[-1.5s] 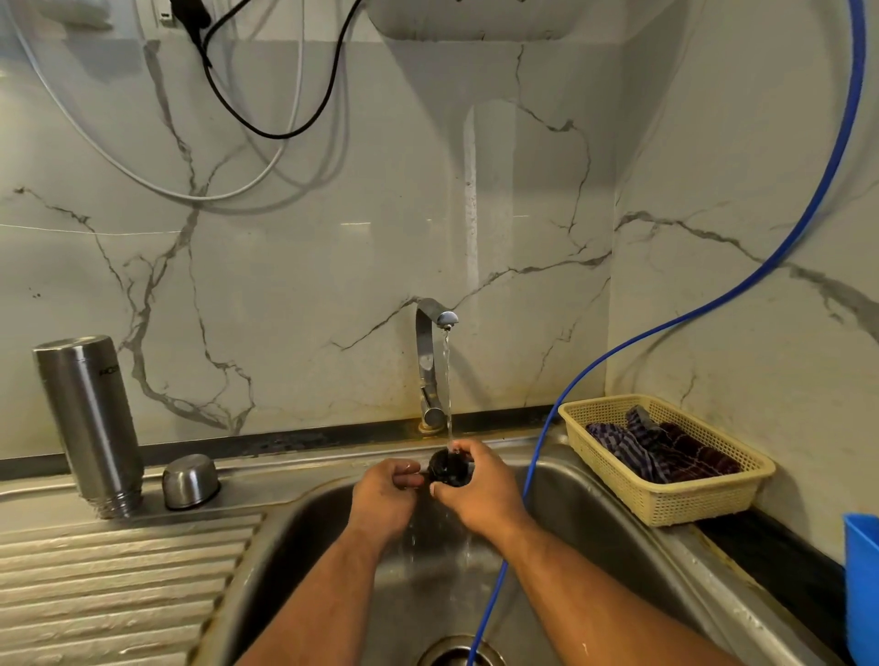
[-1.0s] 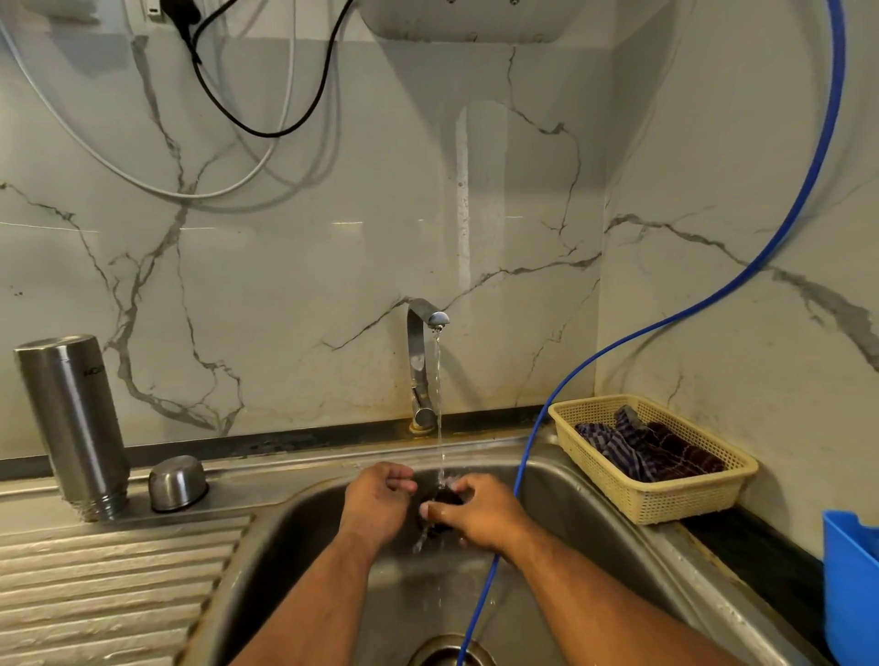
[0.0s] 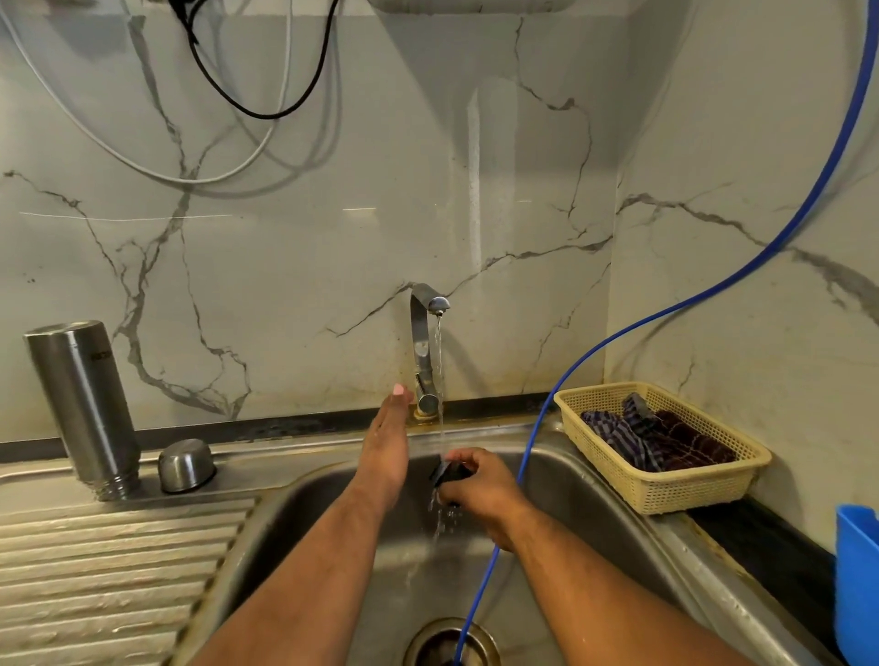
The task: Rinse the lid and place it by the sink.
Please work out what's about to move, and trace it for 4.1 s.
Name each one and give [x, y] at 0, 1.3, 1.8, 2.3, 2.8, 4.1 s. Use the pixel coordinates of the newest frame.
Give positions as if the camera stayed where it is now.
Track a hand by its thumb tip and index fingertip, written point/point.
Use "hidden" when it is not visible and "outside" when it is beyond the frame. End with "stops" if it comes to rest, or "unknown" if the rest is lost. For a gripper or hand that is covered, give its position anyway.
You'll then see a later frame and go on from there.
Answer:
black thermos stopper lid: [448, 475] [378, 477] [415, 547] [421, 534] [425, 478] [247, 503]
left hand: [405, 380]/[409, 381] [345, 544]/[352, 501] [329, 552]/[354, 498] [334, 557]/[363, 507] [336, 559]/[371, 512] [306, 503]/[279, 469]
right hand: [434, 493]/[444, 452] [367, 491]/[383, 452] [401, 544]/[433, 527] [417, 513]/[438, 520] [427, 469]/[438, 467] [336, 507]/[362, 477]

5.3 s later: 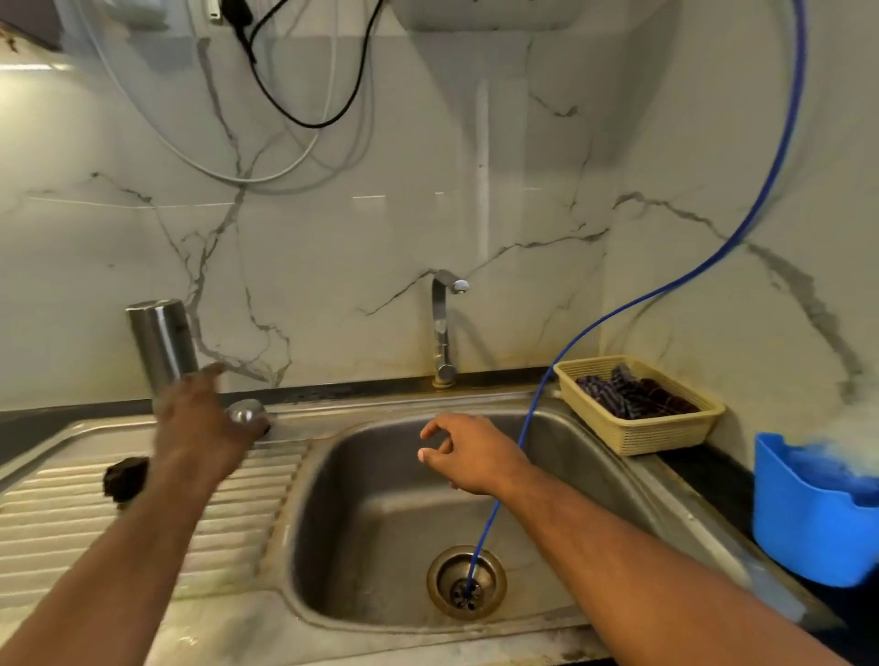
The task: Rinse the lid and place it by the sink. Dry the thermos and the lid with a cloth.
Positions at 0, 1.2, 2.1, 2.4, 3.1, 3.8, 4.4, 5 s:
stainless steel thermos: [166, 357] [166, 357] [166, 357] [166, 357] [166, 357] [168, 366] [299, 375] [367, 422]
purple checked cloth: [614, 393] [619, 310] [457, 388] [445, 347] [479, 397] [417, 444] [460, 416] [430, 366]
left hand: [266, 423]/[221, 373] [469, 434]/[464, 411] [396, 345]/[435, 347] [413, 415]/[399, 393] [444, 395]/[440, 361] [205, 378]/[146, 372] [313, 344]/[309, 365] [361, 376]/[385, 401]
right hand: [417, 450]/[420, 435] [632, 253]/[637, 257] [434, 355]/[427, 353] [399, 385]/[400, 369] [488, 336]/[474, 356] [413, 393]/[415, 412] [476, 343]/[464, 373] [393, 376]/[412, 393]

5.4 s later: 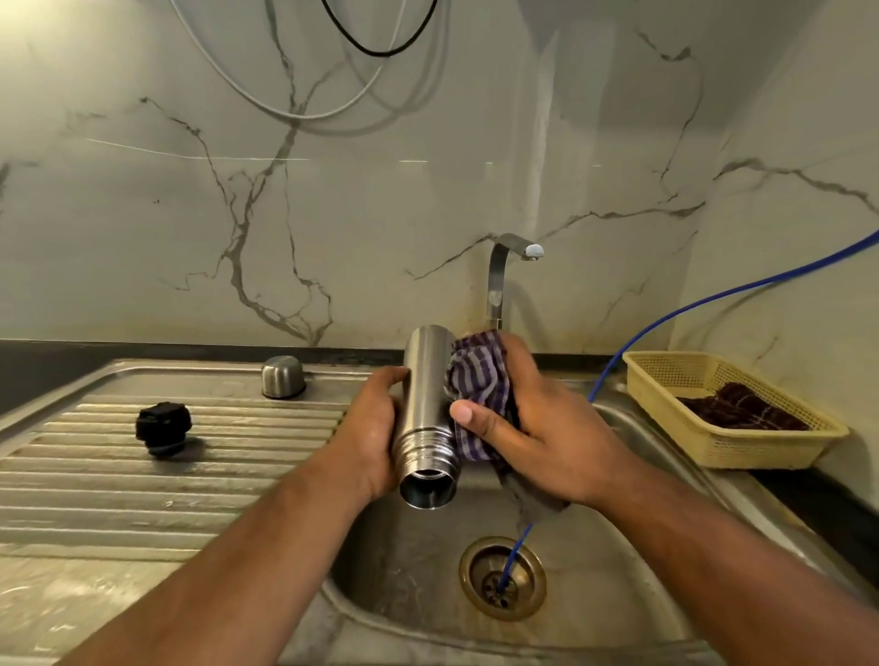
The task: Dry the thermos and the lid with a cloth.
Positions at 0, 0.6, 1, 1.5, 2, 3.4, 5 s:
stainless steel thermos: [429, 411] [429, 411] [443, 413] [470, 420] [467, 421] [429, 417] [470, 431]
purple checked cloth: [482, 398] [439, 452] [446, 428] [522, 362] [515, 369] [431, 446] [502, 379]
left hand: [415, 369]/[449, 398] [427, 373]/[451, 398] [433, 364]/[462, 393] [456, 357]/[492, 400] [439, 355]/[476, 391] [421, 380]/[454, 406] [477, 359]/[528, 440]
right hand: [455, 408]/[469, 337] [412, 481]/[407, 395] [426, 442]/[431, 375] [500, 358]/[511, 309] [498, 384]/[496, 321] [417, 471]/[404, 398] [502, 375]/[493, 317]

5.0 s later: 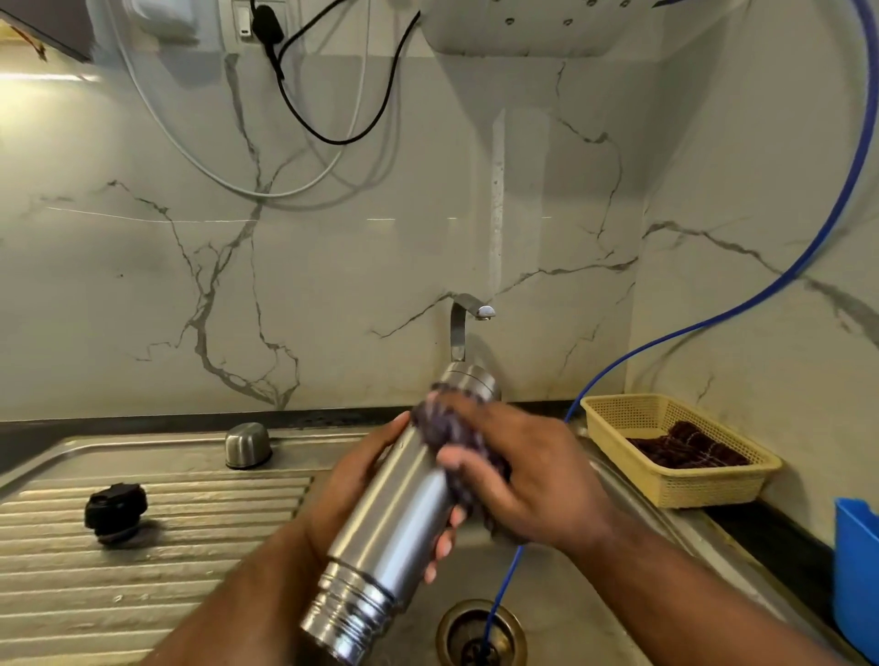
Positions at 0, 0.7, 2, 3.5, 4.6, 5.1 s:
stainless steel thermos: [404, 507] [406, 494] [391, 473] [419, 528] [394, 530] [409, 441]
purple checked cloth: [455, 441] [441, 464] [358, 573] [470, 442] [418, 534] [453, 410]
left hand: [429, 425]/[484, 499] [422, 419]/[460, 463] [391, 405]/[423, 435] [419, 414]/[453, 455] [370, 391]/[437, 452] [477, 468]/[438, 395]
right hand: [453, 439]/[444, 381] [424, 488]/[412, 415] [352, 613]/[318, 532] [447, 429]/[451, 380] [403, 566]/[367, 496] [428, 416]/[441, 363]

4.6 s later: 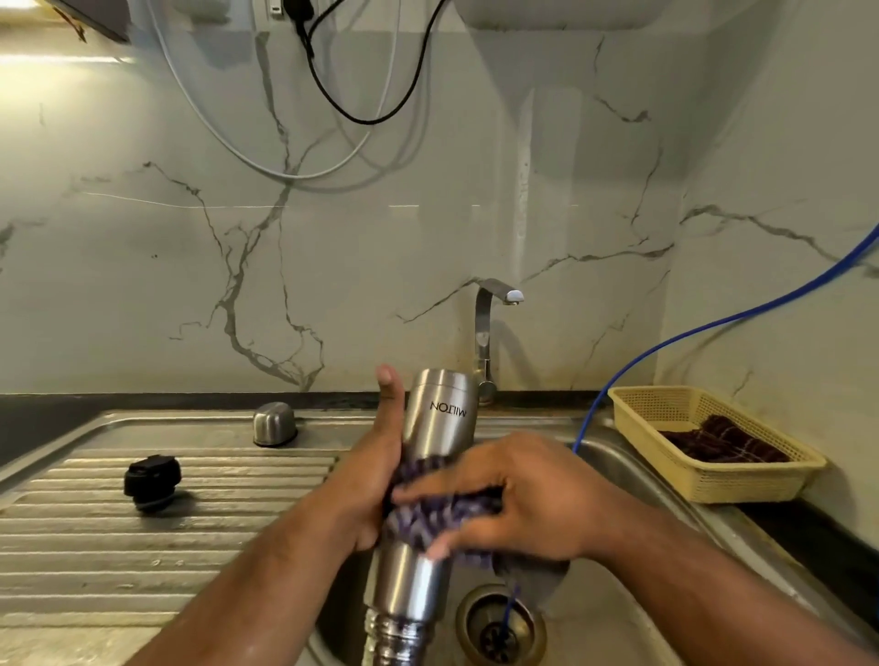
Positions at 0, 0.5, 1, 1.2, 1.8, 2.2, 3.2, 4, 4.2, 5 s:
stainless steel thermos: [420, 511] [436, 423] [465, 426] [447, 435] [408, 449] [430, 413] [392, 445] [399, 417] [411, 424] [405, 390]
purple checked cloth: [446, 515] [485, 392] [513, 381] [477, 409] [479, 417] [472, 408] [479, 410] [572, 396] [473, 408] [459, 461]
left hand: [399, 372]/[463, 436] [506, 452]/[466, 378] [504, 475]/[484, 381] [496, 469]/[482, 405] [500, 478]/[477, 401] [497, 456]/[458, 389] [494, 454]/[467, 390] [399, 361]/[381, 357] [415, 360]/[408, 371] [413, 353]/[401, 331]
right hand: [432, 546]/[396, 476] [461, 397]/[472, 345] [505, 358]/[490, 363] [455, 422]/[448, 364] [467, 407]/[468, 357] [464, 411]/[471, 355] [457, 404]/[468, 373] [622, 316]/[567, 323] [458, 405]/[444, 366] [447, 505]/[453, 390]

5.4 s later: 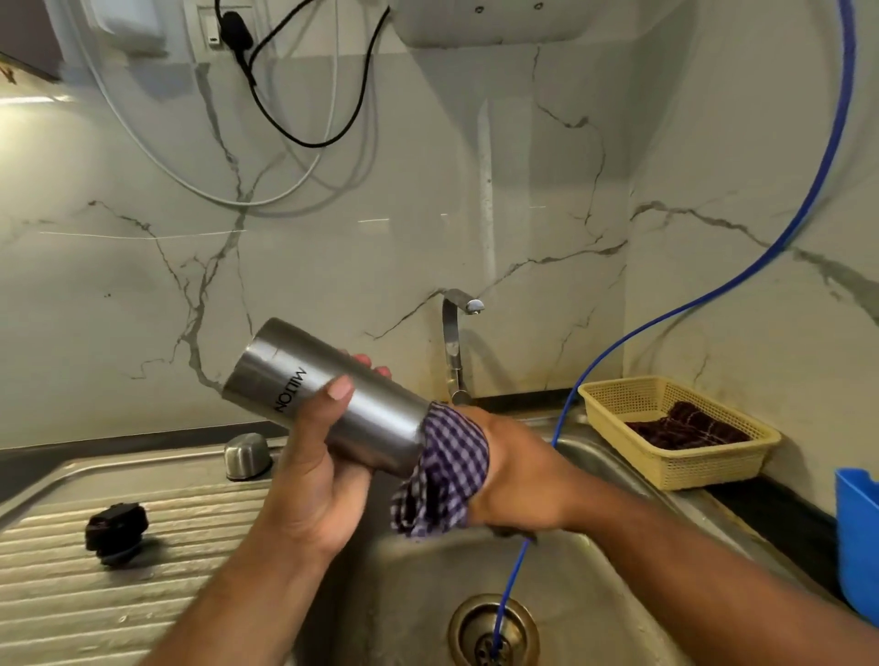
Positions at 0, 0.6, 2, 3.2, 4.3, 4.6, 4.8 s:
stainless steel thermos: [360, 413] [393, 425] [414, 417] [505, 399] [473, 401] [377, 413] [347, 409]
purple checked cloth: [442, 472] [470, 441] [503, 425] [605, 350] [470, 407] [420, 467] [441, 455]
left hand: [366, 399]/[359, 359] [329, 379]/[332, 384] [367, 379]/[354, 399] [475, 455]/[424, 390] [393, 402]/[404, 379] [405, 383]/[383, 366] [291, 358]/[277, 347]
right hand: [441, 513]/[423, 426] [481, 449]/[465, 374] [503, 424]/[486, 359] [575, 317]/[560, 328] [432, 464]/[452, 370] [391, 511]/[411, 379] [423, 479]/[441, 366]

